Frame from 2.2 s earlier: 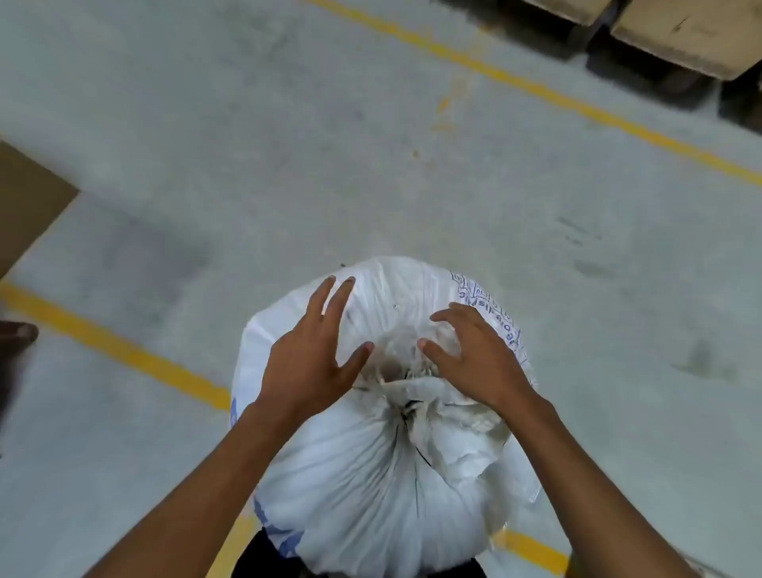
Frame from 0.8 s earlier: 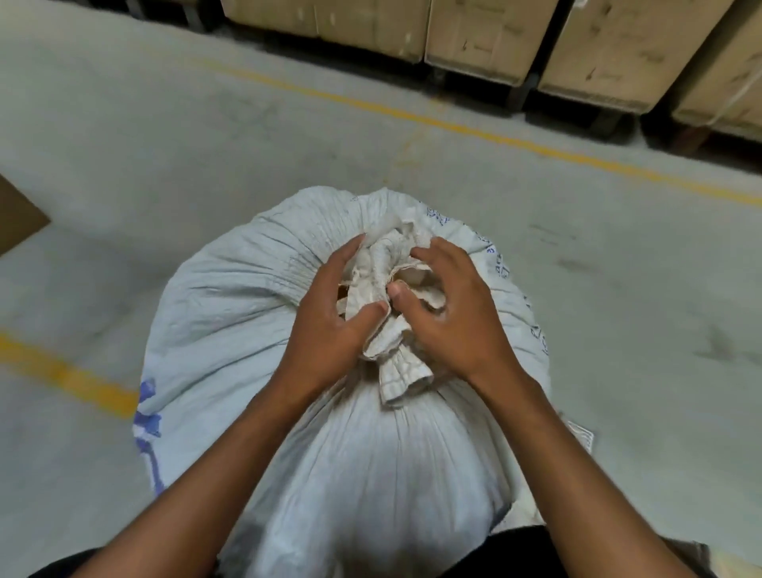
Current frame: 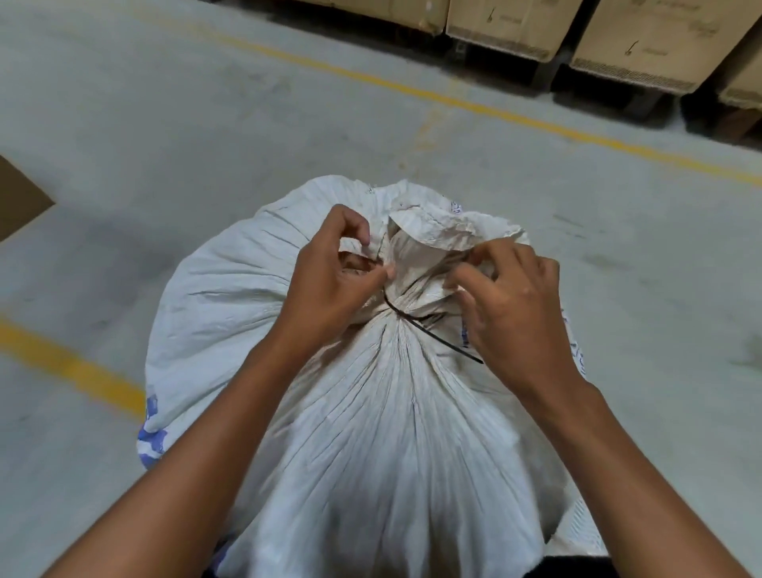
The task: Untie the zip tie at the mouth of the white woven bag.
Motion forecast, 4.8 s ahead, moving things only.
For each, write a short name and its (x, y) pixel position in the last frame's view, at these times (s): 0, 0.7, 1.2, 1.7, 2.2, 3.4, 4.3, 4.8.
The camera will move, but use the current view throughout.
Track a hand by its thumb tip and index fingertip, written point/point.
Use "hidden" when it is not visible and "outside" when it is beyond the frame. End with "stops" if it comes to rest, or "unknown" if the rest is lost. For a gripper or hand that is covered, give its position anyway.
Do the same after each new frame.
white woven bag: (363, 381) (364, 384) (364, 384) (364, 384) (364, 384) (358, 387) (294, 334) (294, 334)
black zip tie: (414, 321) (405, 321) (381, 314) (416, 313) (476, 322) (529, 337) (704, 363) (665, 465)
left hand: (391, 272)/(368, 246) (391, 315)/(392, 310) (364, 298)/(368, 300) (382, 300)/(389, 300) (432, 305)/(417, 280) (502, 339)/(495, 331) (648, 357)/(671, 343) (643, 467)/(644, 459)
right hand: (470, 295)/(458, 282) (409, 332)/(402, 319) (390, 324)/(389, 321) (455, 334)/(447, 332) (509, 310)/(512, 311) (543, 340)/(556, 345) (732, 377)/(739, 374) (684, 489)/(675, 485)

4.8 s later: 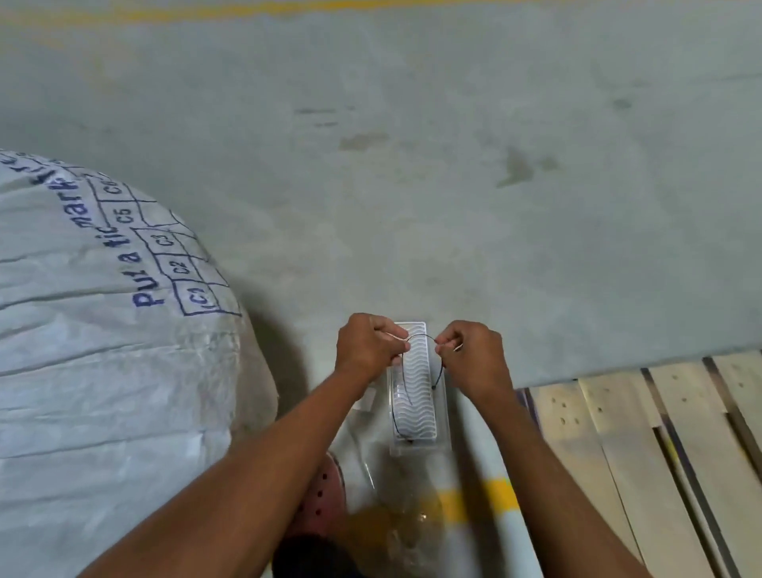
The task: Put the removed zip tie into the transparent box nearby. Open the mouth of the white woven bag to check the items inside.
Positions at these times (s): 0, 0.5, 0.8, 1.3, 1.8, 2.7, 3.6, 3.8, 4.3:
white woven bag: (113, 364) (113, 364) (113, 364) (113, 364) (113, 364) outside outside outside hidden
black zip tie: (419, 336) (415, 367) (415, 368) (408, 373) (408, 373) hidden hidden hidden hidden
left hand: (404, 349)/(403, 340) (406, 371)/(404, 368) (406, 363)/(404, 361) (387, 355)/(397, 347) (364, 246)/(356, 203) outside outside unknown
right hand: (448, 346)/(437, 349) (435, 381)/(435, 380) (430, 385)/(433, 383) (432, 385)/(420, 357) (406, 254)/(399, 200) outside outside outside unknown

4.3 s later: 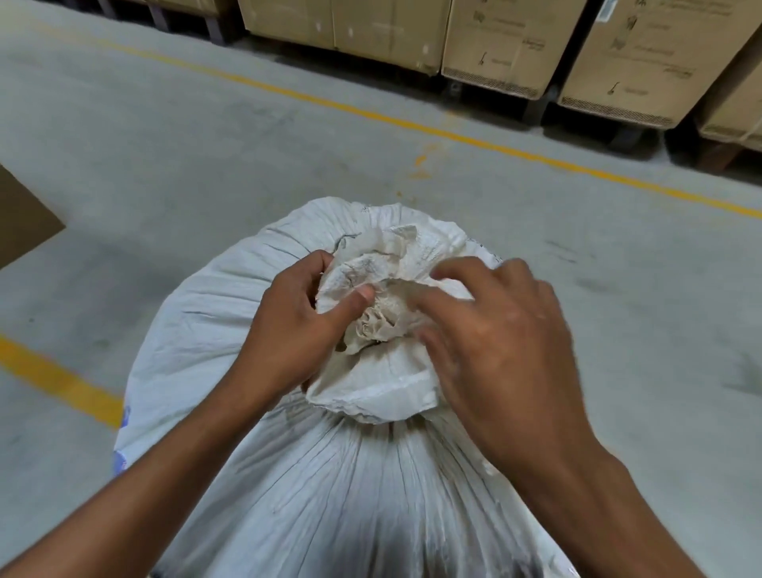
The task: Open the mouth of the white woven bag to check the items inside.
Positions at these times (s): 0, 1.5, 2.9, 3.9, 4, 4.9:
white woven bag: (345, 399) (349, 400) (342, 405) (346, 401) (345, 400) (366, 387)
left hand: (369, 285)/(358, 288) (354, 311)/(329, 278) (369, 386)/(352, 389) (329, 326)/(329, 272) (341, 317)/(345, 265) (315, 342)/(338, 223)
right hand: (441, 341)/(416, 298) (430, 327)/(383, 268) (400, 346)/(384, 331) (390, 403)/(358, 401) (378, 415)/(351, 408) (460, 292)/(415, 213)

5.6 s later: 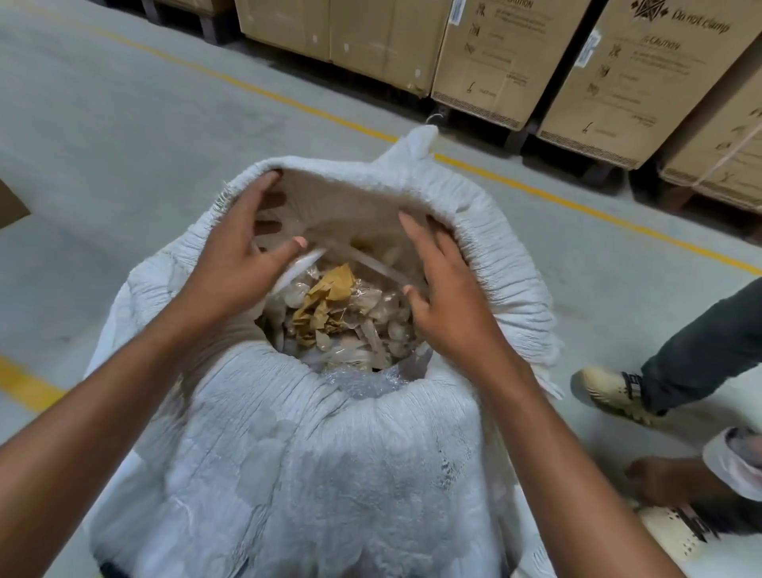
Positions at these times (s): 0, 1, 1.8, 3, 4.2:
white woven bag: (327, 381) (334, 395) (337, 351) (324, 372) (345, 362)
left hand: (300, 238)/(277, 170) (267, 399)/(294, 334) (307, 240)/(327, 146) (217, 426)/(221, 389) (302, 326)/(283, 176)
right hand: (410, 287)/(403, 210) (456, 364)/(443, 235) (421, 267)/(414, 174) (408, 351)/(409, 291) (403, 314)/(431, 189)

